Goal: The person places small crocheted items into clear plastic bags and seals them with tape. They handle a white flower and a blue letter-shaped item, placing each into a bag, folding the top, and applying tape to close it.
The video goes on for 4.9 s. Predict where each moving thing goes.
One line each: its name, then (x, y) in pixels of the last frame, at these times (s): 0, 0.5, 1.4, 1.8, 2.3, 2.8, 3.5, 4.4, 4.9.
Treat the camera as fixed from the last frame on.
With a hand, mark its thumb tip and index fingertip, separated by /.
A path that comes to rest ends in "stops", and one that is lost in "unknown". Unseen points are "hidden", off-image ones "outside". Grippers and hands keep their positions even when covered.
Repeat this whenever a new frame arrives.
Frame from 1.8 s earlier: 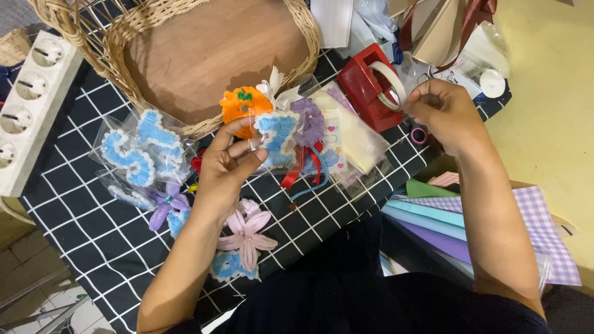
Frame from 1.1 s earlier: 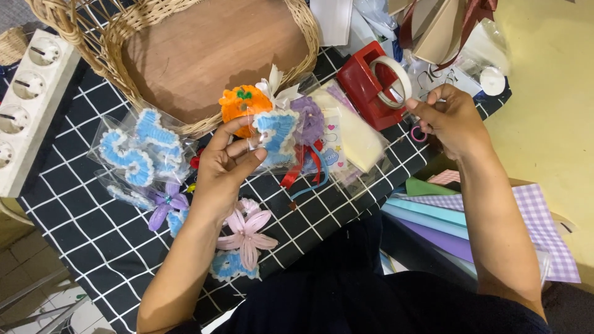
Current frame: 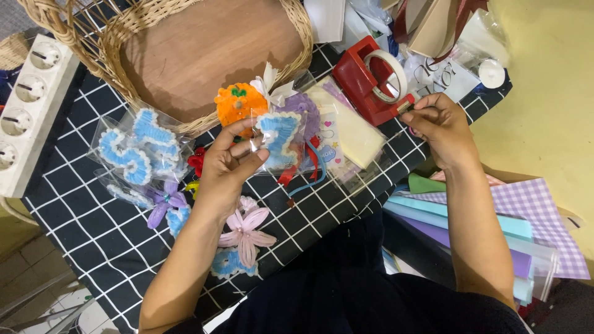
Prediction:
blue and white letter in a clear bag: (279, 139) (278, 138) (283, 140) (277, 139) (274, 143) (272, 148) (278, 147) (278, 155) (270, 138)
piece of clear tape: (404, 111) (404, 109) (334, 126) (292, 142) (279, 143) hidden hidden hidden hidden
left hand: (267, 155)/(252, 120) (267, 155)/(253, 122) (269, 158)/(264, 131) (265, 156)/(258, 131) (266, 156)/(259, 130) (268, 156)/(264, 132) (266, 159)/(264, 134) (261, 158)/(252, 125) (247, 147)/(232, 108)
right hand: (402, 115)/(416, 106) (406, 115)/(413, 100) (341, 133)/(334, 122) (301, 140)/(292, 142) (293, 144)/(276, 140) (281, 150)/(248, 117) (284, 143)/(282, 82) (289, 147)/(281, 141) (281, 144)/(289, 149)

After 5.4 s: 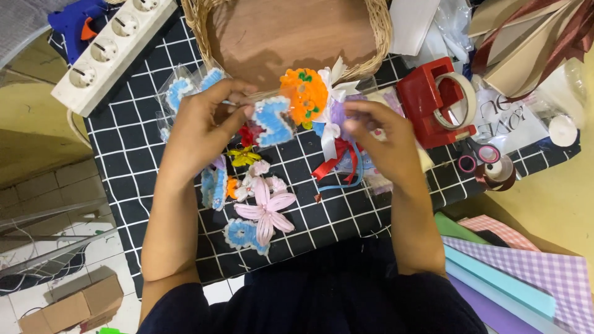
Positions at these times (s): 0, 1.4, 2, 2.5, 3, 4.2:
blue and white letter in a clear bag: (272, 121) (257, 132) stops
clear plastic bag: hidden hidden (403, 159) (411, 165) (441, 189) (248, 65)
left hand: (249, 112)/(257, 92) (260, 108)/(259, 105) (266, 111)/(267, 108) (267, 112)/(266, 108) (276, 119)/(277, 114) (262, 108)/(263, 90)
right hand: (341, 124)/(343, 104) (416, 171)/(413, 168) (428, 177)/(417, 171) (426, 181)/(428, 177) (467, 209)/(462, 205) (318, 177)/(313, 165)

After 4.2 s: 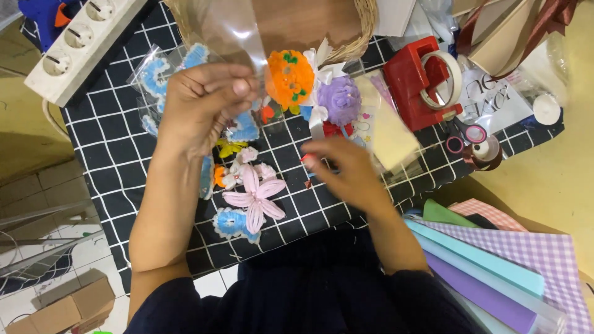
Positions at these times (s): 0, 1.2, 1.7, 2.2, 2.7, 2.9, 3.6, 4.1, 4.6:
small white flower: (234, 172) (234, 172) (243, 174) (323, 148) (348, 150) (341, 162) (367, 148) (347, 159) (343, 162)
clear plastic bag: (232, 45) (220, 64) (224, 61) (252, 82) (246, 65) (244, 62) (262, 68) (259, 69) (256, 71)
large pink flower: (254, 199) (283, 166) (297, 168) stops
left hand: (249, 89)/(249, 71) (223, 63)/(225, 38) (231, 72)/(225, 35) (270, 105)/(256, 45) (293, 119)/(277, 67) (291, 118)/(275, 73) (309, 127)/(303, 93) stops
right hand: (309, 162)/(303, 150) (252, 178)/(236, 162) (252, 177)/(247, 173) (327, 159)/(323, 131) (351, 160)/(360, 148) (343, 165)/(353, 157) (369, 159)/(383, 156) (348, 166)/(361, 152) (342, 171)/(358, 152)

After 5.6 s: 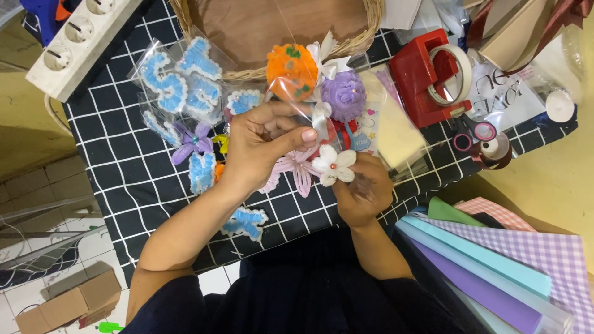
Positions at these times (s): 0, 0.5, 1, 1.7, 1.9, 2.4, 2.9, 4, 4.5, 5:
small white flower: (334, 165) (340, 161) (340, 168) (336, 164) (330, 160) (333, 157) (330, 155) (322, 154) (323, 156) (332, 153)
clear plastic bag: (290, 97) (290, 98) (281, 89) (279, 84) (279, 88) (277, 86) (279, 92) (283, 94) stops
left hand: (316, 133)/(308, 108) (322, 133)/(318, 124) (314, 132)/(317, 127) (327, 143)/(325, 126) (328, 147)/(329, 127) (322, 134)/(334, 123) (323, 129)/(333, 113) (322, 127)/(330, 108) (325, 136)/(323, 113) (322, 134)/(321, 109)
right hand: (333, 166)/(347, 165) (341, 161)/(354, 165) (341, 163)/(353, 171) (336, 164)/(347, 169) (331, 166)/(339, 163) (342, 164)/(345, 155) (340, 159)/(337, 145) (328, 157)/(332, 137) (330, 158)/(332, 145) (341, 153)/(341, 142)

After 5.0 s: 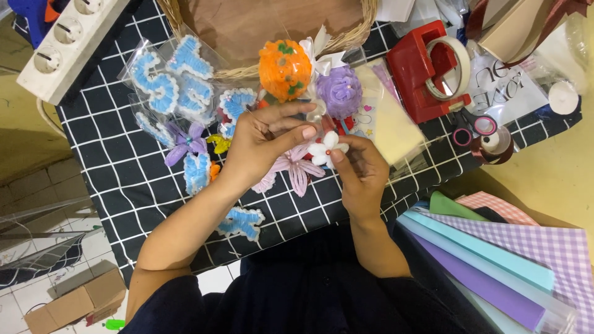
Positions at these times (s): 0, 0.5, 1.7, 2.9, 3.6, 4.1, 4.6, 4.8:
small white flower: (328, 151) (323, 147) (326, 146) (334, 173) (330, 167) (335, 163) (332, 162) (328, 163)
clear plastic bag: (278, 93) (277, 95) (286, 106) (296, 132) (294, 128) (293, 125) stops
left hand: (315, 133)/(314, 106) (320, 135)/(318, 107) (321, 135)/(321, 110) (318, 156)/(326, 132) (321, 151)/(337, 130) (315, 148)/(330, 126) (319, 158)/(329, 127) (316, 150)/(327, 124)
right hand: (336, 151)/(336, 139) (328, 148)/(333, 136) (330, 156)/(346, 137) (333, 176)/(354, 182) (329, 164)/(346, 173) (333, 165)/(363, 163) (334, 163)/(356, 156) (331, 165)/(351, 156)

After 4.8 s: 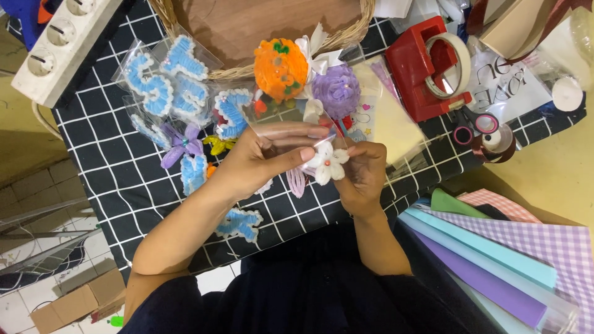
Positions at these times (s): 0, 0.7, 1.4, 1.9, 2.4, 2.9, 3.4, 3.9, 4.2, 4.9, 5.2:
small white flower: (328, 162) (335, 158) (338, 159) (343, 170) (349, 172) (334, 159) (323, 155) (327, 151) (323, 150) stops
clear plastic bag: (288, 122) (286, 114) (284, 101) (280, 101) (279, 98) (277, 100) (269, 100) (268, 103) (272, 103) (288, 120) (290, 117)
left hand: (315, 151)/(326, 124) (322, 149)/(329, 131) (312, 139)/(312, 128) (307, 141)/(311, 127) (305, 137)/(306, 124) (307, 138)/(306, 126) (315, 144)/(314, 127) (320, 160)/(320, 125) (325, 168)/(323, 130) (328, 180)/(329, 141) (315, 135)/(329, 125)
right hand: (331, 165)/(351, 156) (343, 158)/(353, 140) (349, 159)/(362, 154) (357, 170)/(367, 169) (361, 163)/(364, 158) (343, 160)/(348, 149) (331, 155)/(335, 150) (334, 152)/(345, 143) (337, 154)/(351, 134) (335, 156)/(349, 144) (339, 152)/(353, 151)

